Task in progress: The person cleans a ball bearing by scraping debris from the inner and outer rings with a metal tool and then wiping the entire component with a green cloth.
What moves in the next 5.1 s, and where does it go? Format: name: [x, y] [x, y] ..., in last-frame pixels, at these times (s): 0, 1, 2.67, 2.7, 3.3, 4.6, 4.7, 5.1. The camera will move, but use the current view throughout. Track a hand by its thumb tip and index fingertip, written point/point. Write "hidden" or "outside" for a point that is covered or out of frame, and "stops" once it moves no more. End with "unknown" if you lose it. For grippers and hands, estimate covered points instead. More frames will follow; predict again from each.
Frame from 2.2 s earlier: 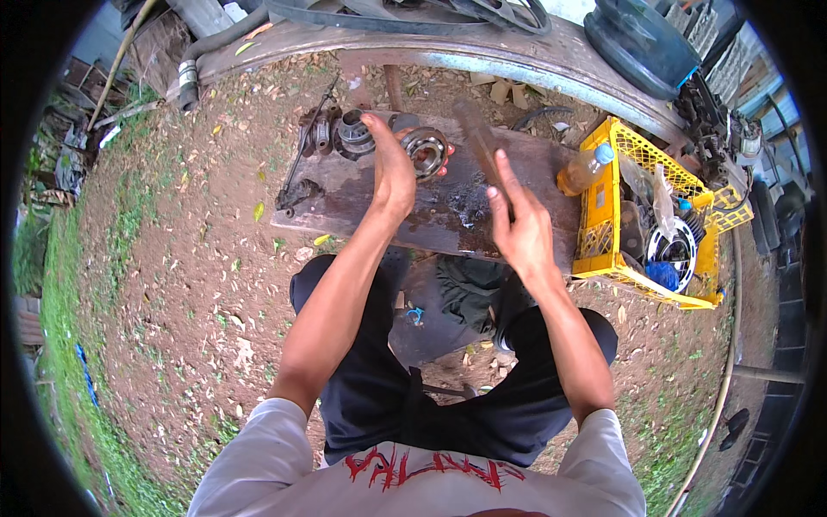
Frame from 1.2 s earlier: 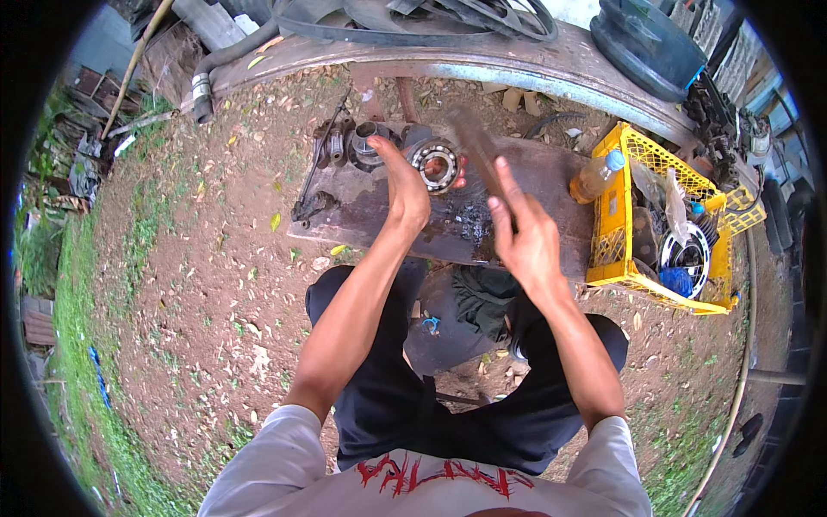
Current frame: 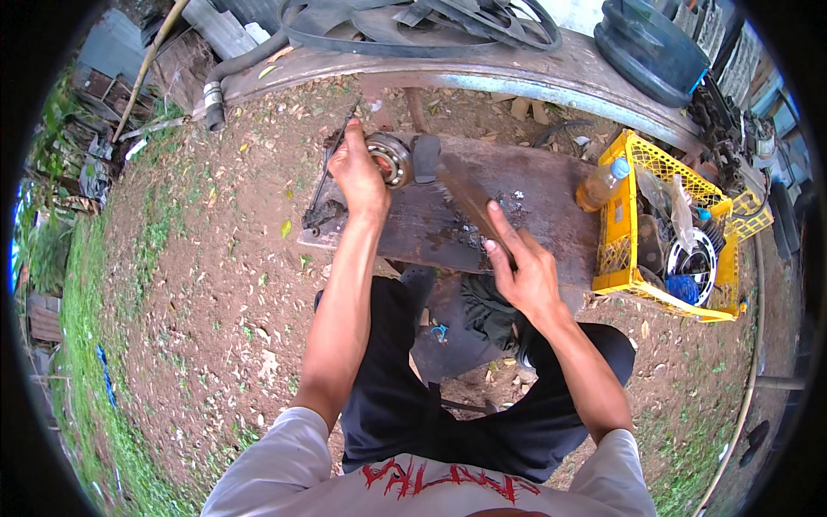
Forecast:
steel ball bearing: [388, 162] [428, 172] [459, 202] [463, 191] [459, 190] [459, 180] [458, 178] [450, 177]
wooden-handled wire brush: [468, 196] [485, 240] [504, 209] [496, 218] [510, 182] [519, 172] [514, 177] [489, 188]
left hand: [361, 123]/[381, 148] [398, 134]/[414, 160] [458, 163]/[464, 183] [459, 160]/[464, 181] [454, 162]/[461, 182] [446, 160]/[454, 163] [443, 155]/[456, 160] [418, 148]/[461, 146]
right hand: [491, 243]/[495, 200] [497, 268]/[507, 231] [534, 226]/[538, 189] [529, 236]/[529, 199] [525, 221]/[532, 182] [533, 211]/[546, 172] [529, 214]/[542, 175] [503, 234]/[510, 191]

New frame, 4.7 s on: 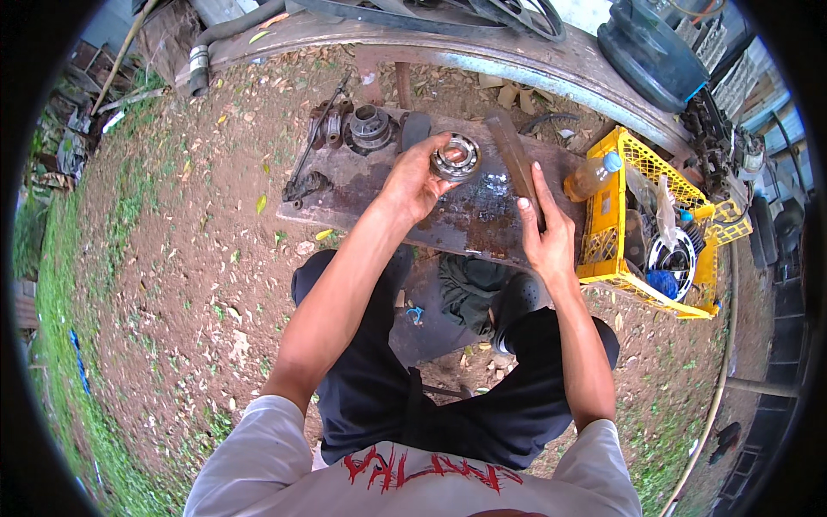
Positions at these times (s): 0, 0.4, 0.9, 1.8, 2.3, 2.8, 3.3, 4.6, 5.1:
steel ball bearing: [455, 156] [448, 155] [440, 147] [415, 139] [431, 150] [426, 156] [424, 158] [435, 156] [431, 154]
wooden-handled wire brush: [514, 160] [488, 169] [493, 165] [452, 172] [468, 150] [458, 158] [456, 169] [509, 140] [496, 143]
left hand: [442, 133]/[455, 138] [418, 122]/[462, 125] [417, 120]/[453, 113] [361, 111]/[424, 109] [350, 122]/[438, 117] [353, 122]/[433, 123] [355, 120]/[438, 137] [369, 99]/[450, 130] [373, 93]/[446, 130]
right hand: [527, 199]/[543, 161] [498, 216]/[510, 174] [495, 210]/[513, 166] [470, 221]/[481, 174] [479, 198]/[500, 152] [476, 203]/[492, 156] [480, 205]/[501, 160] [501, 193]/[521, 151] [499, 188]/[517, 148]

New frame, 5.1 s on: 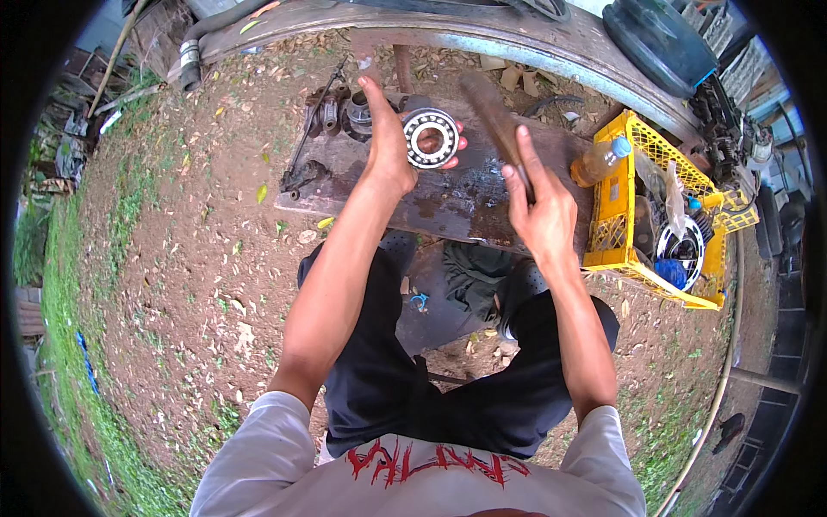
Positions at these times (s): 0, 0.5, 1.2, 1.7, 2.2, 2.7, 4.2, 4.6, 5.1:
steel ball bearing: [429, 138] [440, 133] [440, 157] [443, 148] [449, 146] [452, 140] [428, 125] [425, 135] [434, 131]
wooden-handled wire brush: [498, 125] [523, 128] [480, 153] [496, 144] [542, 128] [502, 153] [482, 148] [468, 150] [480, 141]
left hand: [365, 77]/[445, 113] [423, 85]/[440, 114] [442, 96]/[449, 127] [441, 109]/[450, 131] [439, 109]/[448, 135] [437, 116]/[466, 123] [397, 100]/[437, 103] [406, 112]/[426, 108] [410, 117]/[431, 115]
right hand: [502, 173]/[520, 130] [530, 170]/[550, 132] [514, 188]/[525, 144] [515, 196]/[523, 154] [541, 171]/[555, 135] [517, 198]/[530, 157] [494, 199]/[508, 155] [498, 190]/[515, 147] [495, 186]/[512, 146]

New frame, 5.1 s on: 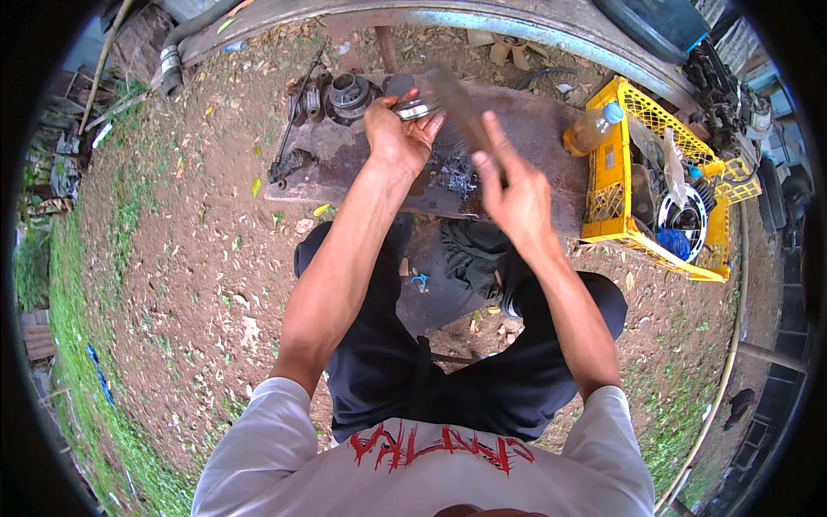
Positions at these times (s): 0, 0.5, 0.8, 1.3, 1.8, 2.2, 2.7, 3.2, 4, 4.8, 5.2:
steel ball bearing: [416, 109] [413, 111] [429, 114] [428, 125] [437, 131] [436, 125] [423, 111] [437, 115] [442, 120] [444, 121] [435, 122]
wooden-handled wire brush: [463, 114] [454, 121] [476, 121] [486, 113] [496, 104] [520, 98] [538, 100] [468, 129] [482, 106] [487, 102] [522, 96]
left hand: [391, 96]/[412, 92] [392, 98]/[420, 91] [414, 85]/[425, 88] [419, 91]/[430, 106] [426, 95]/[440, 113] [419, 94]/[438, 121] [404, 83]/[445, 102] [418, 82]/[464, 79] [403, 86]/[460, 82] [384, 73]/[463, 91] [415, 79]/[447, 97]
right hand: [481, 159]/[496, 117] [490, 158]/[505, 114] [502, 159]/[518, 117] [494, 173]/[504, 125] [501, 157]/[512, 111] [531, 143]/[544, 107] [542, 141]/[547, 119] [494, 169]/[504, 123] [495, 154]/[510, 109] [504, 150]/[521, 106] [528, 144]/[551, 110]

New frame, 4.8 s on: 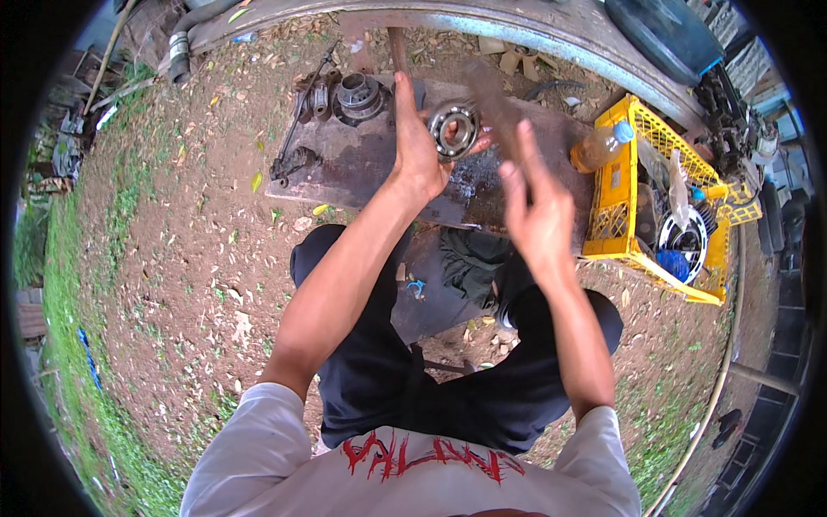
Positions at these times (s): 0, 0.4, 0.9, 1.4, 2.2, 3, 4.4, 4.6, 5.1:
steel ball bearing: [454, 131] [444, 131] [449, 138] [455, 150] [449, 141] [464, 135] [461, 143] stops
wooden-handled wire brush: [499, 114] [535, 111] [514, 114] [514, 145] [520, 126] [525, 133] [521, 128] stops
left hand: [396, 76]/[474, 101] [426, 85]/[458, 106] [433, 89]/[445, 116] [449, 104]/[442, 130] [440, 93]/[438, 120] [455, 113]/[458, 132] [459, 128]/[463, 144] [455, 130]/[462, 143] [461, 132]/[469, 144]
right hand: [513, 164]/[533, 121] [537, 160]/[562, 126] [523, 154]/[544, 163] [527, 158]/[545, 169] [539, 151]/[554, 163] [522, 169]/[545, 169] [537, 170]/[543, 156] [540, 160]/[547, 155] [536, 163]/[546, 157]

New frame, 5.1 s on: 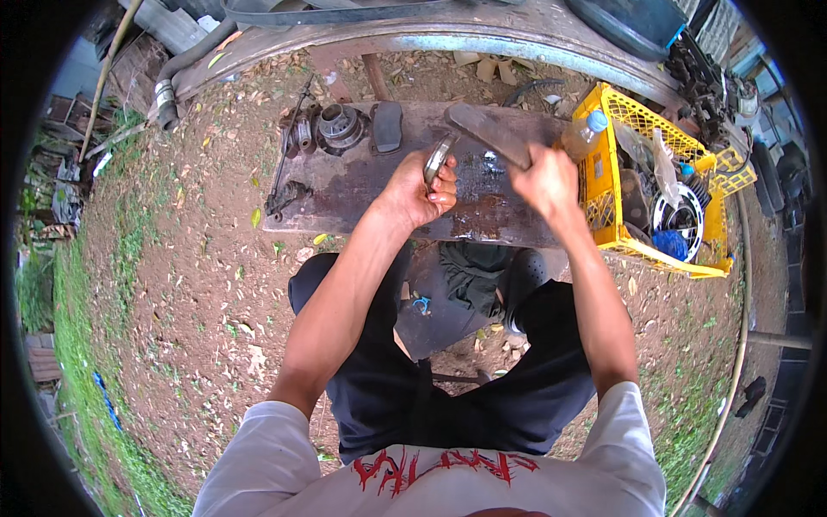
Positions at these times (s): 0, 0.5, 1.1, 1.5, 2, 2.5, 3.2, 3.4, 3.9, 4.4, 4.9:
steel ball bearing: [438, 160] [436, 168] [451, 164] [449, 162] [433, 162] [422, 150] [440, 181] [438, 186] [431, 191] [443, 201] [445, 204]
wooden-handled wire brush: [492, 136] [476, 166] [497, 140] [504, 142] [505, 154] [510, 127] [514, 152] [525, 154] [529, 180] stops
dark green cloth: [472, 275] [472, 275] [472, 275] [472, 275] [472, 275] [472, 275] [472, 275] [472, 275] [472, 275] [461, 282] [458, 288]
left hand: [438, 151]/[447, 162] [447, 158]/[453, 167] [433, 135]/[445, 156] [437, 126]/[440, 159] [430, 121]/[432, 150] [415, 115]/[417, 140] [453, 159]/[433, 182] [447, 163]/[434, 184] [428, 164]/[430, 181] [441, 176]/[439, 186] [441, 180]/[444, 186]
right hand: [515, 169]/[524, 162] [504, 178]/[511, 167] [519, 166]/[525, 163] [517, 169]/[524, 159] [527, 181]/[530, 171] [528, 165]/[534, 157] [530, 190]/[540, 159] [534, 189]/[543, 160] [484, 295]/[483, 289] [483, 283]/[481, 272] [456, 329]/[456, 325]

